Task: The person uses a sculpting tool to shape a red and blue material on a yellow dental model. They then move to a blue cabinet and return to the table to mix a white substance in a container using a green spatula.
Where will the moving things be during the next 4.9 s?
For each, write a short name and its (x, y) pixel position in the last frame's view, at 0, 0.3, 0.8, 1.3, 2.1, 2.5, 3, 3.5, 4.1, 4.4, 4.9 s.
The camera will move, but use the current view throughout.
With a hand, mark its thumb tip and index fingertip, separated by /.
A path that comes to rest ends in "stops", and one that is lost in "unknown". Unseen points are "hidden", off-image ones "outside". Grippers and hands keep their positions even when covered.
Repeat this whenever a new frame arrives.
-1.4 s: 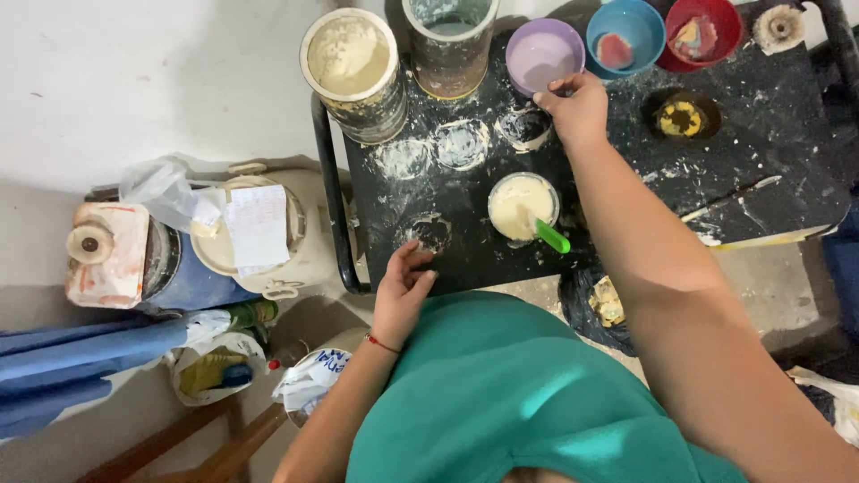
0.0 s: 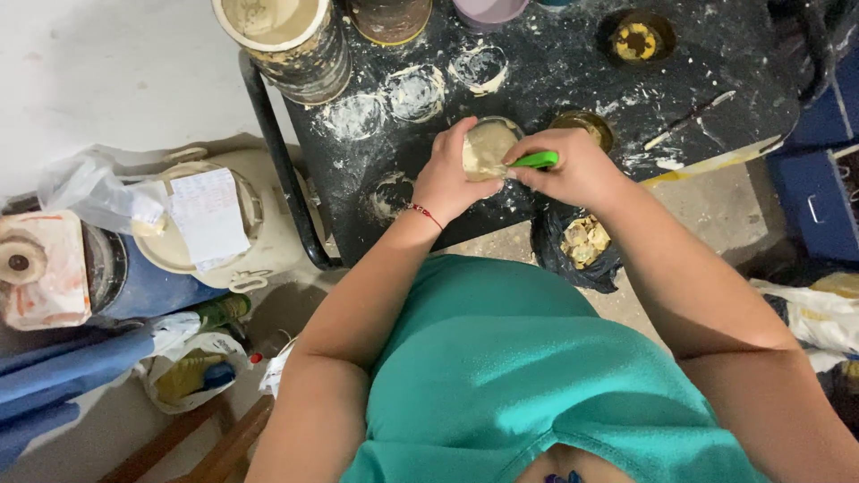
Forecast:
green-handled spatula: (529, 161) (517, 142) (518, 142) (518, 144) (508, 140) (534, 141) (520, 128) (514, 151) (529, 141) (522, 123) (519, 164)
right hand: (511, 176)/(507, 163) (502, 154)/(497, 145) (500, 156)/(497, 145) (498, 161)/(498, 150) (484, 156)/(484, 147) (513, 156)/(513, 147) (499, 144)/(500, 133) (496, 162)/(496, 155) (511, 151)/(513, 141) (501, 132)/(502, 122) (502, 181)/(508, 169)

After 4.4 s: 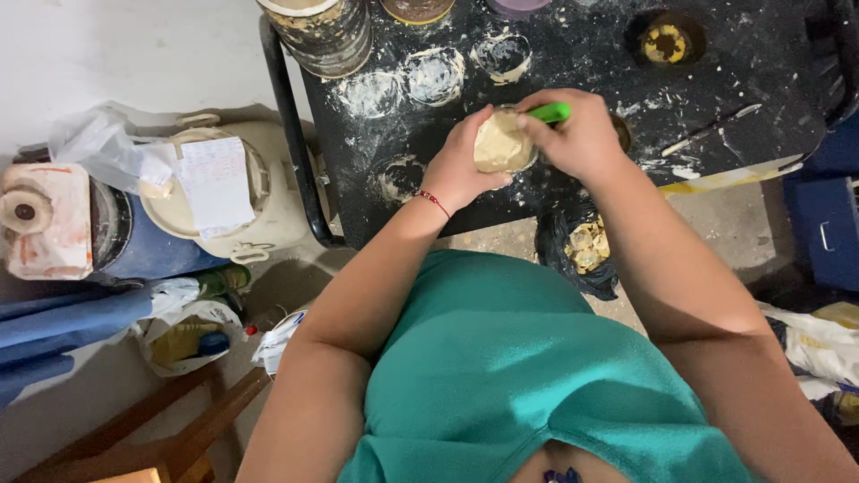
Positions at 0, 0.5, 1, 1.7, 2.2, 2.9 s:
clear plastic cup of cream-colored paste: (505, 140) (503, 139) (505, 139) (502, 138) (504, 174) (483, 168)
green-handled spatula: (540, 115) (532, 156) (552, 122) (550, 127) (556, 159) (453, 132)
left hand: (510, 180)/(490, 109) (513, 177)/(490, 104) (511, 178)/(487, 101) (499, 183)/(465, 105) (477, 202)/(479, 133) (457, 151)/(474, 124)
right hand: (517, 123)/(518, 113) (513, 172)/(520, 161) (528, 135)/(532, 127) (562, 117)/(554, 120) (569, 162)/(560, 155) (481, 97)/(487, 113)

